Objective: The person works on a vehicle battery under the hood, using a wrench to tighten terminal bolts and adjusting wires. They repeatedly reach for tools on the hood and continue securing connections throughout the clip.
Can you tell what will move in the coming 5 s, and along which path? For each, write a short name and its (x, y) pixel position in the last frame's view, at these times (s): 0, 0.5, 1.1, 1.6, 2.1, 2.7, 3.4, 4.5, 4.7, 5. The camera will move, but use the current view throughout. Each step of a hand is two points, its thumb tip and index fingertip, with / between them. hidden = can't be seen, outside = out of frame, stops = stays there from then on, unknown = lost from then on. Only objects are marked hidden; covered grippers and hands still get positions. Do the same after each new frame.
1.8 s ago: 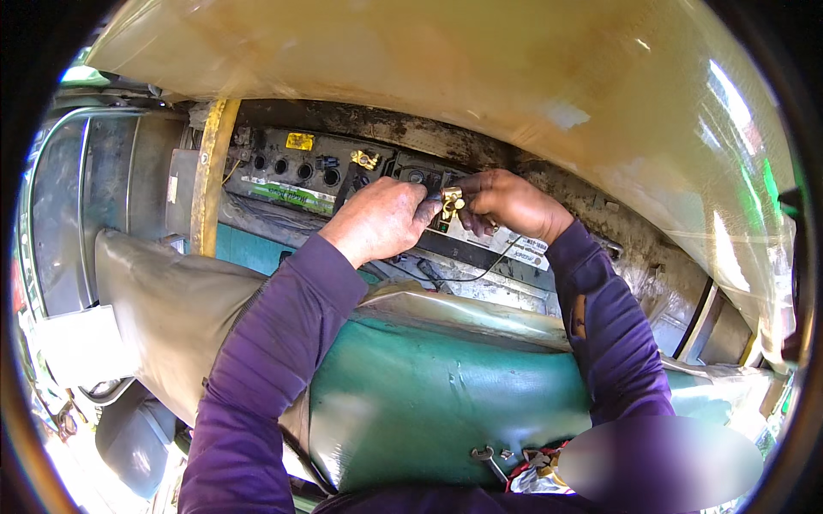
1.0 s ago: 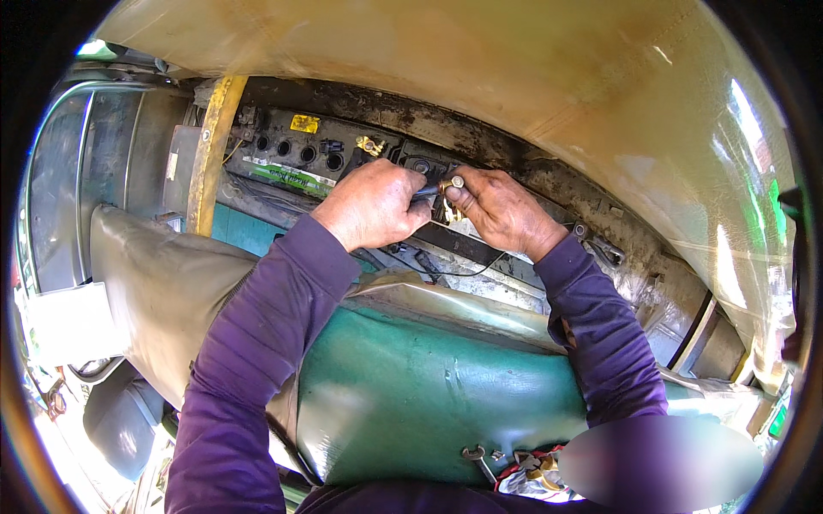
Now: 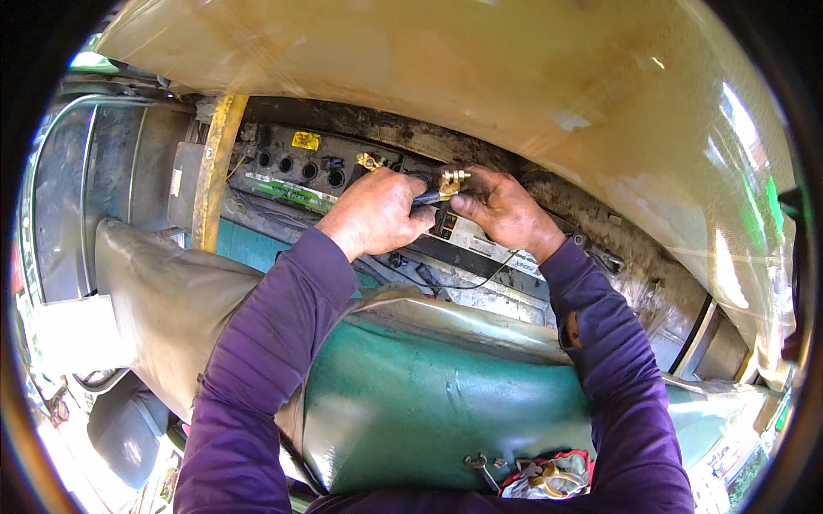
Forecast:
black battery cable with brass clamp: (446, 188) (445, 210) (430, 197) (422, 180) (408, 179) (414, 183) (420, 183) (410, 183) (416, 181) (421, 176)
left hand: (429, 215)/(409, 208) (435, 229)/(414, 219) (428, 215)/(418, 197) (424, 193)/(427, 193) (417, 196)/(394, 200) (418, 202)/(399, 193) (419, 195)/(411, 168) (404, 222)/(392, 209) (406, 218)/(393, 205) (407, 216)/(400, 208)
right hand: (449, 200)/(445, 176) (445, 188)/(450, 222) (432, 173)/(433, 199) (426, 195)/(435, 178) (417, 191)/(422, 173) (423, 192)/(431, 180) (443, 191)/(449, 168) (430, 195)/(427, 184) (430, 196)/(434, 176) (603, 319)/(619, 280)

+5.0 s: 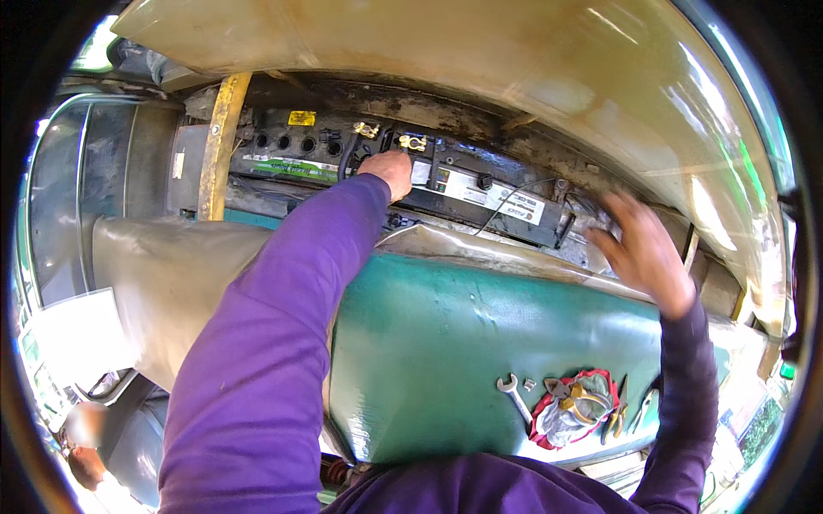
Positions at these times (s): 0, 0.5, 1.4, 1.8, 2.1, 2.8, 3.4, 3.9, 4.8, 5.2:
black battery cable with brass clamp: (410, 144) (393, 128) hidden hidden (450, 211) (413, 143) stops
silver slip-joint pliers: (643, 407) (643, 407) (643, 407) (643, 407) (638, 394) (439, 146) (427, 146) (434, 158) (431, 129) (424, 135)
left hand: (402, 179)/(394, 174) (389, 160)/(379, 147) (334, 204)/(303, 185) (365, 318)/(340, 303) (358, 251)/(335, 230) (413, 203)/(406, 164) (411, 199)/(403, 171) (406, 189)/(400, 173) (410, 191)/(405, 187) (409, 194)/(402, 194)
right hand: (595, 234)/(603, 200) (618, 426)/(629, 417) (498, 439)/(497, 437) (629, 424)/(640, 421) (636, 412)/(645, 408) (455, 163)/(464, 156) (438, 164)/(443, 154) (446, 190)/(452, 173) (438, 155)/(443, 157) (423, 171)/(429, 161)

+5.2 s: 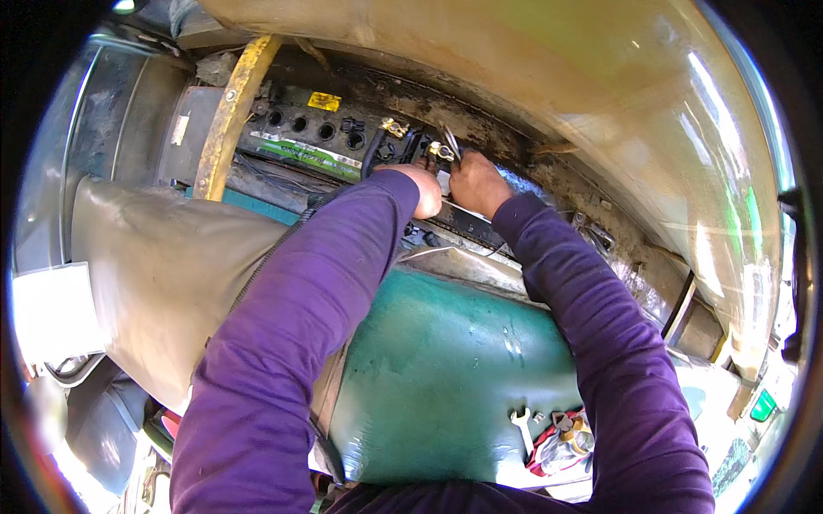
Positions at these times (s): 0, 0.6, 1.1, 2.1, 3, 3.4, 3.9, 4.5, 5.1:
silver slip-joint pliers: (453, 144) (453, 170) (499, 434) (487, 433) stops
left hand: (428, 204)/(418, 201) (424, 198)/(425, 171) (405, 134)/(396, 126) (436, 162)/(428, 142) (420, 152)/(409, 140) (377, 123)/(384, 103) (401, 123)/(407, 100) (431, 152)/(434, 106) (407, 132)/(391, 109)
right hand: (445, 181)/(451, 172) (462, 196)/(470, 190) (512, 446)/(524, 431) (445, 149)/(462, 149) (435, 133)/(434, 137) (412, 103)/(409, 106) (405, 110)/(404, 113) (662, 376)/(667, 336) (548, 455)/(555, 450)

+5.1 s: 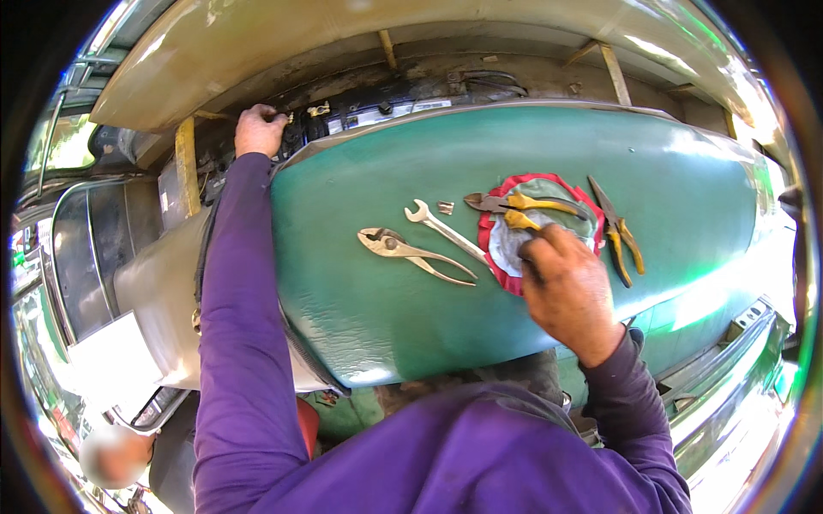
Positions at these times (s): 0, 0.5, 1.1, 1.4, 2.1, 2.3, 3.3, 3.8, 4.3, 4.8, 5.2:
silver combination wrench: hidden (592, 358) (592, 358) (584, 344) (593, 367) (661, 364) (447, 151) (344, 93) (323, 100) (337, 98) (346, 97)
left hand: (283, 116)/(270, 112) (249, 106)/(224, 99) (276, 355)/(255, 344) (302, 370)/(256, 355) (292, 164)/(273, 147) (296, 118)/(284, 109) (332, 119)/(329, 111) (335, 122)/(327, 115) (330, 120)/(327, 115) (328, 119)/(324, 116) (336, 119)/(323, 115)
right hand: (532, 270)/(533, 257) (561, 374)/(561, 372) (558, 354)/(571, 352) (560, 341)/(557, 343) (587, 387)/(580, 385) (643, 387)/(637, 371) (332, 109)/(341, 109) (375, 102)/(374, 97) (344, 109)/(351, 111) (339, 102)/(344, 101) (370, 98)/(367, 90)

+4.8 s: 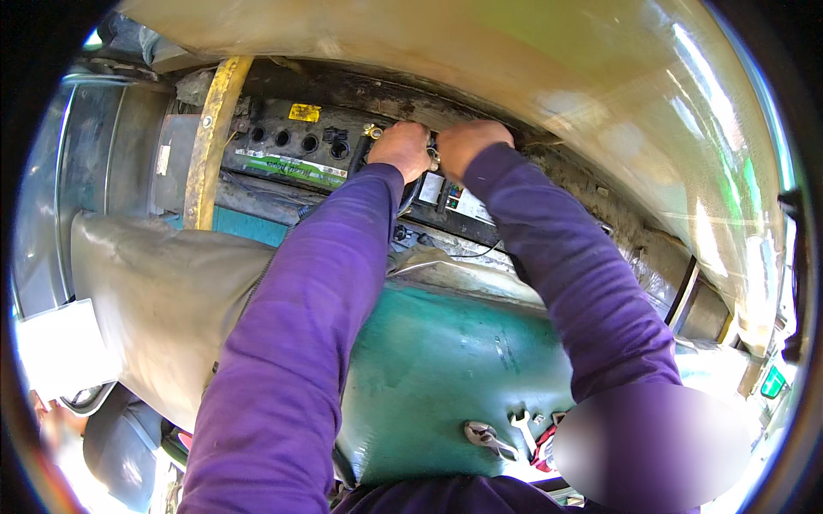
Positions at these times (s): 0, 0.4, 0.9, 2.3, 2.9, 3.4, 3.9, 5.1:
silver combination wrench: (454, 146) (463, 149) (505, 421) (496, 422) stops
left hand: (423, 156)/(418, 145) (433, 163)/(419, 145) (432, 166)/(420, 145) (412, 153)/(405, 142) (418, 164)/(413, 144) (410, 155)/(408, 143) (412, 134)/(405, 129) (426, 167)/(420, 144)
right hand: (456, 156)/(459, 153) (488, 171)/(486, 154) (520, 426)/(525, 409) (443, 139)/(456, 137) (443, 149)/(455, 148) (455, 141)/(466, 137) (448, 132)/(462, 117) (445, 145)/(449, 150)

